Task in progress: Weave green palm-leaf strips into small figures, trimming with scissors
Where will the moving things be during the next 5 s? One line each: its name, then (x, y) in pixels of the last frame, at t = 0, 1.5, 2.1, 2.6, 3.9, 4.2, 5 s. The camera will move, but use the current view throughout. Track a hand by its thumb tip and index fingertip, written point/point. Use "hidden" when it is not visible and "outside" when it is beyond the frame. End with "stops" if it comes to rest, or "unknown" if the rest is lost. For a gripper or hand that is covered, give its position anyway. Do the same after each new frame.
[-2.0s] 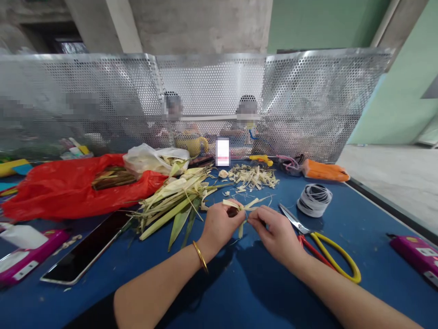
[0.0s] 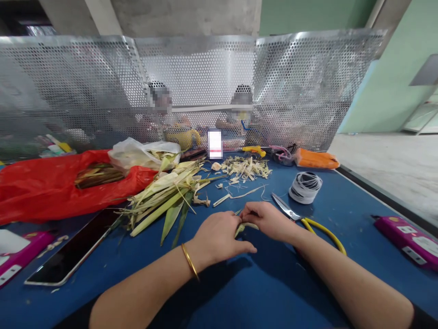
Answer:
woven palm-leaf figure: (245, 226) (240, 232) (239, 235) (240, 235) (240, 233) (239, 229) (237, 227)
left hand: (254, 246)/(241, 232) (238, 216)/(235, 221) (245, 211)/(239, 223) (245, 219)/(241, 225) (246, 217)/(237, 217) (246, 219)/(236, 217) (236, 217)/(239, 215)
right hand: (247, 217)/(244, 223) (243, 224)/(244, 231) (243, 222)/(243, 229) (246, 223)/(245, 224) (247, 216)/(246, 219) (247, 221)/(247, 225) (246, 217)/(237, 215)

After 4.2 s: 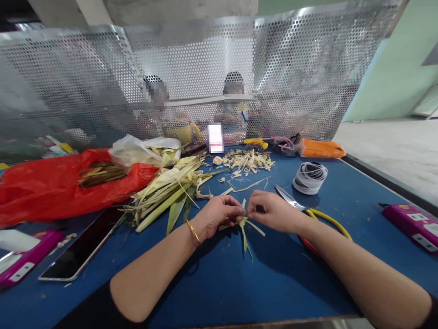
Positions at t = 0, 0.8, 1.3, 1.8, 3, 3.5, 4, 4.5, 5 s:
woven palm-leaf figure: (243, 222) (240, 220) (243, 216) (243, 214) (244, 214) (241, 213) (242, 215) (242, 218) (244, 213)
left hand: (249, 212)/(240, 210) (239, 211)/(242, 208) (242, 204)/(243, 205) (243, 203)/(241, 205) (242, 202)/(243, 206) (232, 201)/(231, 207) (236, 200)/(232, 207) (245, 201)/(237, 206) (243, 201)/(239, 206)
right hand: (251, 214)/(250, 218) (250, 210)/(240, 208) (250, 207)/(241, 208) (250, 205)/(248, 210) (248, 204)/(250, 209) (261, 214)/(261, 218) (241, 207)/(246, 212) (241, 209)/(249, 213) (243, 204)/(250, 208)

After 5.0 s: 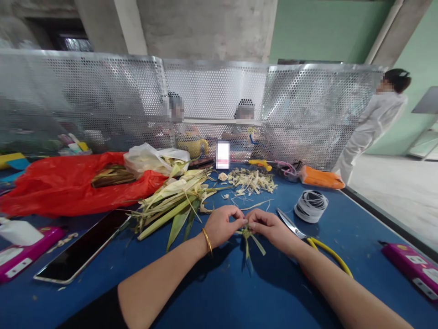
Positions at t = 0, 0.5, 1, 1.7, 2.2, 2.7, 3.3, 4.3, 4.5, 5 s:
woven palm-leaf figure: (246, 233) (245, 231) (247, 222) (239, 219) (234, 209) (225, 188) (225, 193) (229, 195) (229, 195) (233, 200)
scissors with red and yellow handles: (308, 240) (308, 240) (308, 240) (308, 240) (306, 240) (262, 199) (248, 206) (251, 206) stops
left hand: (246, 220)/(242, 225) (241, 206)/(239, 209) (258, 220)/(255, 222) (244, 217)/(239, 222) (237, 209)/(233, 212) (230, 182)/(226, 189) (229, 188)/(225, 194) (233, 188)/(232, 195) (234, 188)/(235, 195) (236, 198)/(235, 203)
right hand: (247, 224)/(253, 229) (248, 221)/(251, 227) (257, 211)/(257, 216) (273, 204)/(274, 200) (329, 266)/(309, 241) (255, 229)/(251, 204) (252, 222)/(246, 219) (252, 220)/(246, 221) (261, 219)/(252, 211) (252, 223)/(245, 220)

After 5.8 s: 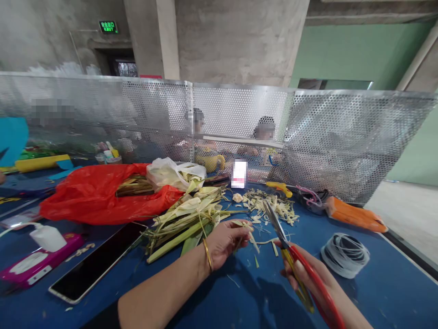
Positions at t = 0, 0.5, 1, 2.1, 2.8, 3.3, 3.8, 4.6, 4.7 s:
woven palm-leaf figure: (248, 229) (240, 216) (244, 221) (241, 218) (241, 219) (243, 219) (254, 228) (241, 220) (242, 221)
scissors with red and yellow handles: (289, 251) (276, 264) (282, 262) (280, 265) (280, 265) (278, 265) (270, 285) (285, 254) (290, 253)
left hand: (254, 232)/(251, 225) (241, 215)/(239, 212) (245, 220)/(240, 215) (243, 218)/(242, 214) (244, 218)/(242, 216) (243, 220)/(242, 214) (259, 231)/(253, 228) (243, 216)/(240, 212) (244, 217)/(240, 213)
right hand: (290, 259)/(274, 248) (283, 277)/(265, 267) (275, 271)/(267, 267) (272, 282)/(266, 256) (271, 281)/(264, 268) (282, 274)/(277, 256) (281, 256)/(276, 254) (288, 273)/(278, 245) (284, 269)/(283, 240)

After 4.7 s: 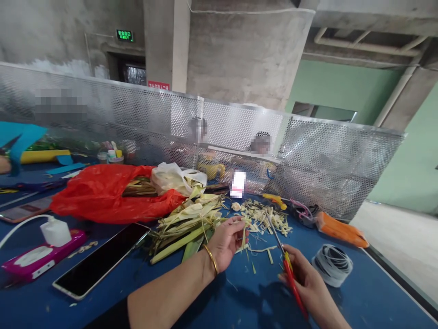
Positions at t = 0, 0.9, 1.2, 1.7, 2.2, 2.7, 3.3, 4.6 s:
woven palm-leaf figure: (244, 226) (251, 237) (251, 239) (250, 239) (252, 236) (254, 231) (249, 230) (247, 229)
scissors with red and yellow handles: (285, 258) (282, 262) (280, 263) (280, 266) (283, 267) (291, 265) (283, 277) (284, 281)
left hand: (247, 222)/(242, 219) (253, 230)/(251, 229) (252, 232)/(253, 232) (250, 231)/(253, 232) (250, 231)/(252, 230) (258, 234)/(250, 229) (250, 233)/(250, 229) (251, 232)/(249, 229)
right hand: (279, 272)/(278, 247) (278, 278)/(277, 250) (279, 276)/(276, 251) (279, 277)/(275, 251) (278, 275)/(278, 252) (293, 271)/(276, 257) (295, 271)/(269, 282) (288, 273)/(269, 288)

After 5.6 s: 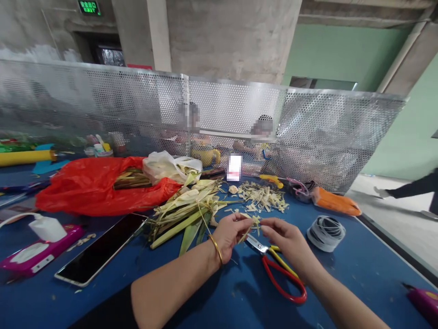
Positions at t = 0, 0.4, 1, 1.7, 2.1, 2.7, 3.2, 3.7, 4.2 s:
woven palm-leaf figure: (254, 223) (255, 222) (253, 219) (249, 218) (246, 213) (249, 219) stops
scissors with red and yellow handles: (270, 257) (270, 257) (270, 257) (264, 243) (277, 227) (288, 220) (280, 232) stops
left hand: (258, 219)/(249, 221) (257, 218)/(251, 220) (255, 220)/(251, 218) (252, 214)/(249, 218) (249, 209)/(246, 216) (252, 213)/(246, 222) (252, 214)/(252, 218) (252, 216)/(251, 220) (252, 218)/(252, 220)
right hand: (261, 225)/(258, 226) (254, 223)/(254, 224) (267, 232)/(264, 232) (278, 254)/(260, 232) (273, 240)/(268, 223) (283, 222)/(292, 214) (275, 246)/(267, 225) (275, 247)/(265, 227) (274, 247)/(264, 230)

